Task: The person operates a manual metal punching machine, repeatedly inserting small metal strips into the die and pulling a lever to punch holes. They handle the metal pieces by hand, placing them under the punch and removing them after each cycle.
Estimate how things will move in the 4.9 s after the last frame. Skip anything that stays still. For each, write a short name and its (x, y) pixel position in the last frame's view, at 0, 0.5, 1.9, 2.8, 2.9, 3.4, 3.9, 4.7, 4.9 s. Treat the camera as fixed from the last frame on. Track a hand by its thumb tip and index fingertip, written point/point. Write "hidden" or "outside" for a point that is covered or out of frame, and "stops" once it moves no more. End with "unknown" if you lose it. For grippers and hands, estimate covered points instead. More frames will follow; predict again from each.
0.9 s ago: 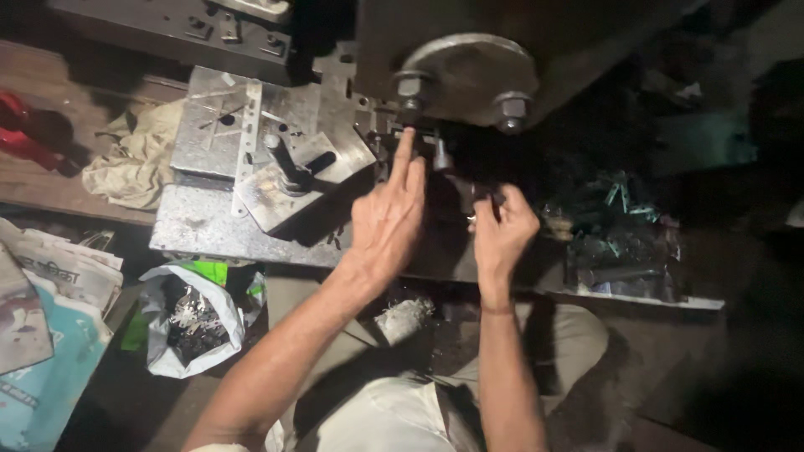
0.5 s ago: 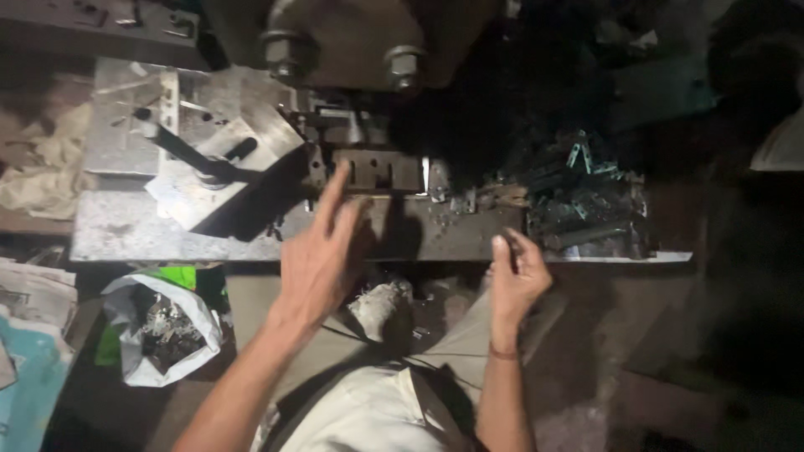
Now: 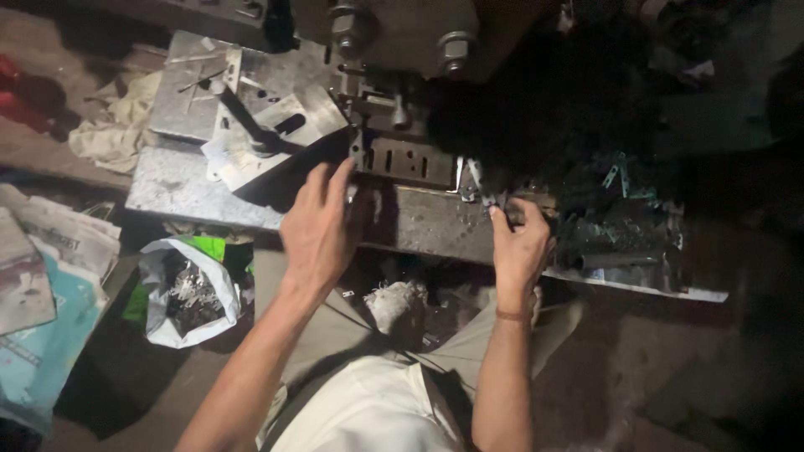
small flat metal strip with holes: (499, 201) (522, 182) (421, 128) (388, 201) (404, 197) (398, 100) (405, 99) (396, 91) (401, 92)
left hand: (357, 203)/(346, 160) (325, 201)/(336, 176) (340, 208)/(334, 178) (373, 204)/(372, 183) (379, 201)/(379, 182) (379, 164)/(366, 127) (375, 159)/(373, 113) (383, 159)/(398, 111) (384, 154)/(391, 104)
right hand: (494, 210)/(511, 202) (514, 206)/(520, 205) (433, 142)/(440, 148) (413, 221)/(412, 203) (420, 222)/(426, 198) (440, 123)/(450, 118) (450, 120)/(471, 103) (424, 108)/(428, 99) (443, 129)/(446, 122)

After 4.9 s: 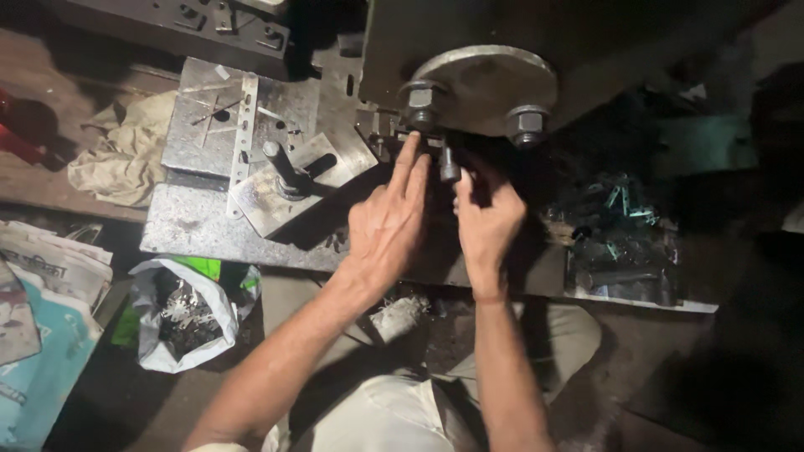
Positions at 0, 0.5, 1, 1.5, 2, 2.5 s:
small flat metal strip with holes: hidden hidden (507, 238) (490, 274) (432, 288) (462, 170)
left hand: (407, 201)/(416, 153) (418, 295)/(429, 266) (397, 342)/(408, 309) (431, 307)/(423, 272) (426, 293)/(422, 276) (382, 305)/(385, 286)
right hand: (464, 173)/(467, 165) (529, 261)/(539, 252) (502, 233)/(514, 232) (487, 269)/(496, 268) (438, 301)/(448, 279) (465, 191)/(469, 175)

